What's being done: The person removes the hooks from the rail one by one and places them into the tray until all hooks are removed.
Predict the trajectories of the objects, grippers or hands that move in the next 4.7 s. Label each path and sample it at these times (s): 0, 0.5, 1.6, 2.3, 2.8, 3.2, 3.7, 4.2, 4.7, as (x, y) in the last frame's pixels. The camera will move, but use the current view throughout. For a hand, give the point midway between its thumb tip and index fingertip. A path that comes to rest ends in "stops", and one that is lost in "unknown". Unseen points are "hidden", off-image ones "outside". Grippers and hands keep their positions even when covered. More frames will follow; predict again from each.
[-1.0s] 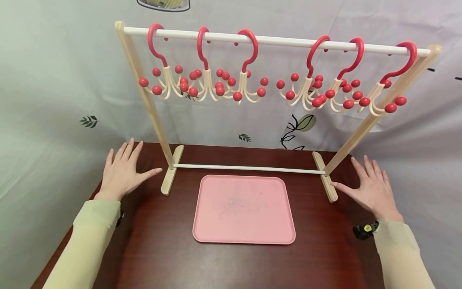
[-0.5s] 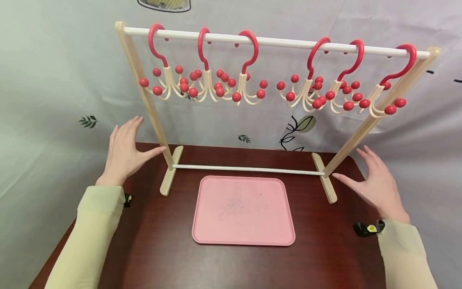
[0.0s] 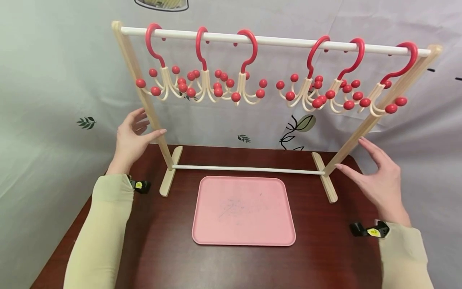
red and cream multi-prong hook: (379, 88) (379, 88) (379, 88) (378, 88) (377, 88) (383, 83) (389, 85) (383, 100) (370, 116)
right hand: (349, 154) (351, 149) (381, 109) (407, 64) (405, 62) (411, 56) (420, 58) (412, 75) (393, 96)

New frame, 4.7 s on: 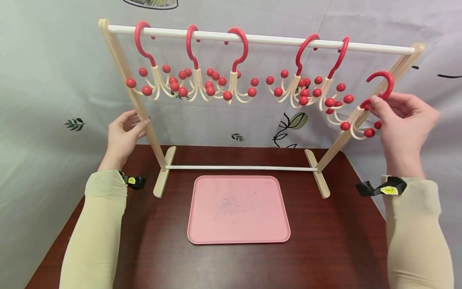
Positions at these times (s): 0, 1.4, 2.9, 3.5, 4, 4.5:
red and cream multi-prong hook: (359, 113) (286, 169) (217, 187) (212, 186) stops
right hand: (380, 93) (290, 161) (217, 180) (212, 178) (213, 177) (226, 170)

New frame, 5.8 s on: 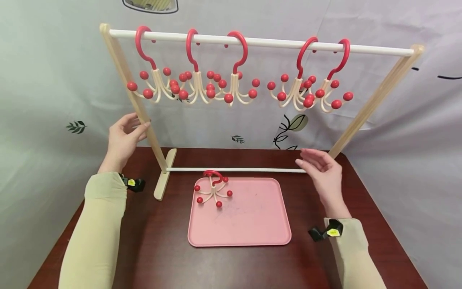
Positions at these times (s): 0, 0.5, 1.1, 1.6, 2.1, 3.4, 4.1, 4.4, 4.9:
red and cream multi-prong hook: (326, 84) (326, 84) (326, 84) (326, 84) (326, 84) (339, 77) (361, 85) (352, 99) (334, 121)
right hand: (301, 157) (337, 135) (350, 92) (344, 62) (343, 55) (366, 47) (395, 54) (379, 74) (355, 103)

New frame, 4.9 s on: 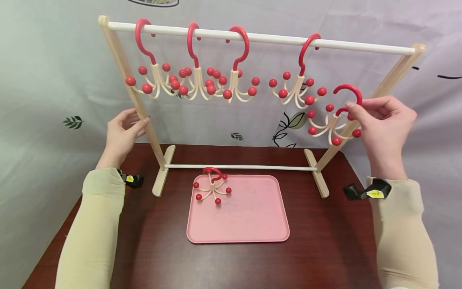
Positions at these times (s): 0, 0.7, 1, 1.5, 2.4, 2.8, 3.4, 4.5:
red and cream multi-prong hook: (334, 120) (307, 150) (295, 160) (272, 177) (251, 185) (241, 185) stops
right hand: (356, 101) (320, 135) (305, 147) (277, 167) (254, 177) (245, 177) (243, 179) (281, 152)

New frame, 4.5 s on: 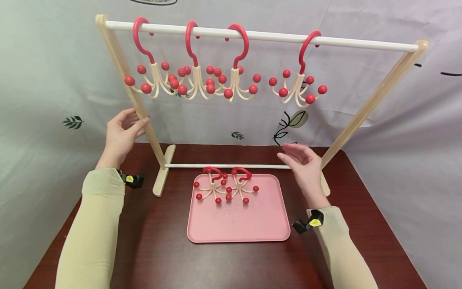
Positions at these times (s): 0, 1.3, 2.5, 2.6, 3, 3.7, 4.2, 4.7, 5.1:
red and cream multi-prong hook: (300, 79) (300, 79) (300, 79) (299, 78) (300, 80) (297, 80) (298, 79) (308, 72) (313, 77)
right hand: (281, 151) (329, 78) (302, 53) (301, 53) (302, 54) (317, 50) (319, 49) (334, 44) (344, 51)

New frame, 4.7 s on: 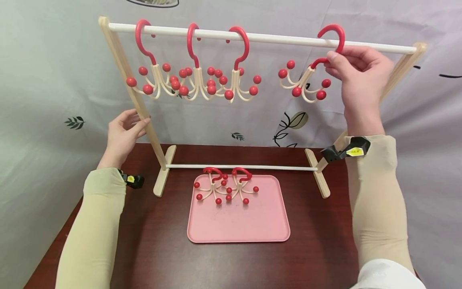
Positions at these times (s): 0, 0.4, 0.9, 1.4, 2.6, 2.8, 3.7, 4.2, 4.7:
red and cream multi-prong hook: (308, 74) (313, 79) (306, 104) (281, 145) (267, 188) stops
right hand: (333, 46) (344, 53) (332, 85) (300, 135) (276, 182) (275, 183) (276, 173) (279, 153) (272, 124)

